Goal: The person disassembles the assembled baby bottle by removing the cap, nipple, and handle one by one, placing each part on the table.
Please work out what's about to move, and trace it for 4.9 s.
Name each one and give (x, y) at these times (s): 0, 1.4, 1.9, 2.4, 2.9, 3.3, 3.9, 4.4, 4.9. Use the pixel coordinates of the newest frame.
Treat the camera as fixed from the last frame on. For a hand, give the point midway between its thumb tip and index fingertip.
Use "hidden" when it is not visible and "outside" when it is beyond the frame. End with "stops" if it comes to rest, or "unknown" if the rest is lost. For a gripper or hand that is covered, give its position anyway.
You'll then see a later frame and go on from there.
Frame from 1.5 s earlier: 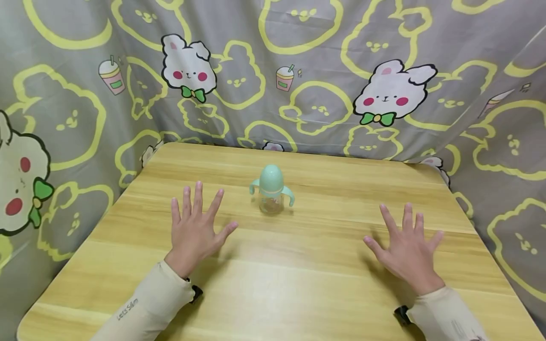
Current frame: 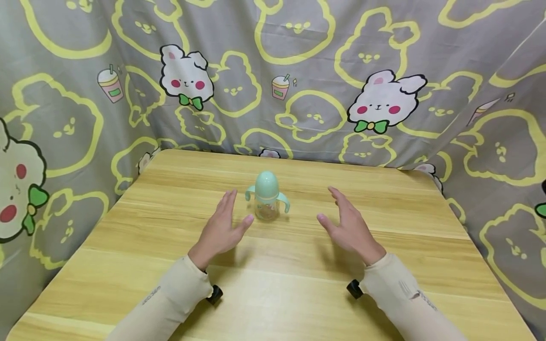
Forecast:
right hand: (324, 201) (294, 190) (284, 187) (275, 183) (270, 181) (268, 181) (265, 184) (266, 191) (267, 193)

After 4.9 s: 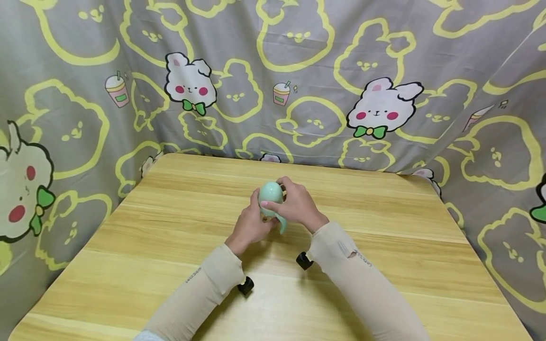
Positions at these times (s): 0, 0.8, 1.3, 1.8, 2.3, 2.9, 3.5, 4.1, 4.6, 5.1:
left hand: (269, 204) (275, 205) (279, 207) (279, 208) (278, 214) (277, 209) stops
right hand: (268, 196) (276, 192) stops

